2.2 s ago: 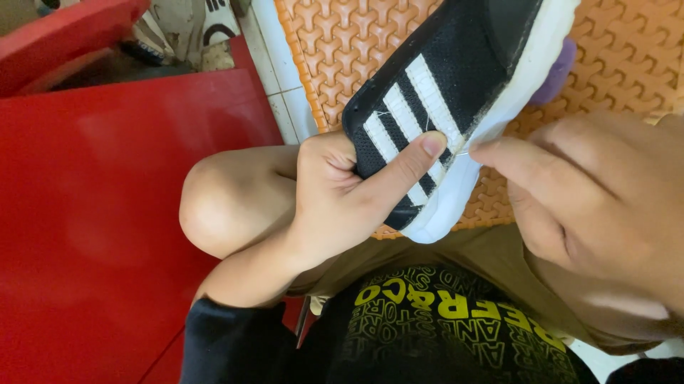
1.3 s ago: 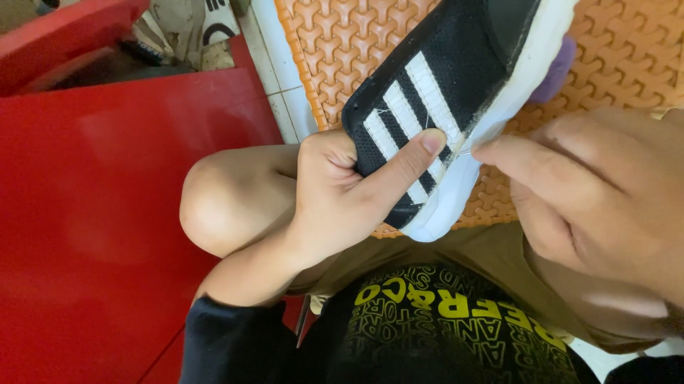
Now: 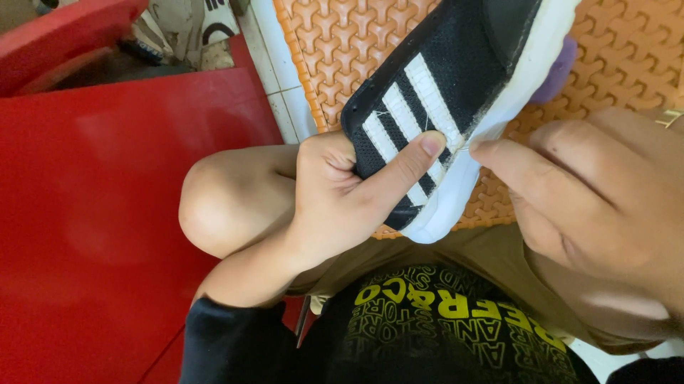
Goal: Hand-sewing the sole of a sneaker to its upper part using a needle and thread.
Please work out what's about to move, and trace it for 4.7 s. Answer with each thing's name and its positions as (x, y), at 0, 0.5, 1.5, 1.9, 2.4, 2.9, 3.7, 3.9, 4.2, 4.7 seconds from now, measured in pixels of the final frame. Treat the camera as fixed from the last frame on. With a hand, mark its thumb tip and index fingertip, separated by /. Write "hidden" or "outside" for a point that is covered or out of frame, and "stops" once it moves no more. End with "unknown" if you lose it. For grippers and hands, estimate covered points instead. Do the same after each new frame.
right hand: (527, 154)/(478, 142) (526, 157)/(479, 145) (521, 154)/(485, 149) (523, 151)/(484, 145) (536, 148)/(484, 140) (534, 151)/(483, 144) (541, 153)/(484, 147) (530, 153)/(479, 145) stops

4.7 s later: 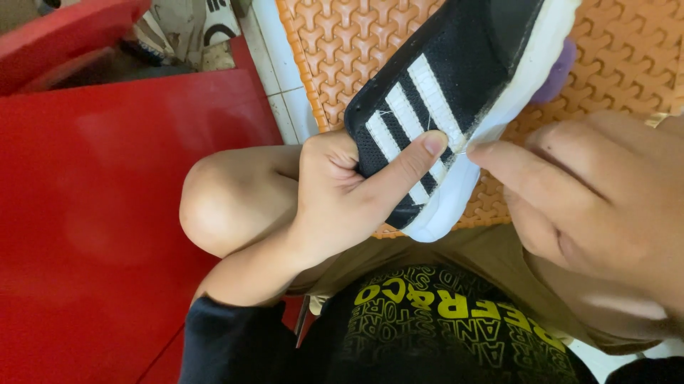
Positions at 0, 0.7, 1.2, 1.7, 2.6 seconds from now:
sewing needle with white thread: (462, 154) (462, 153) (467, 148) (463, 162) (503, 171)
right hand: (533, 156)/(480, 148) (529, 159)/(479, 149) (526, 160)/(479, 144) (523, 157)/(481, 147) (486, 165)/(498, 167)

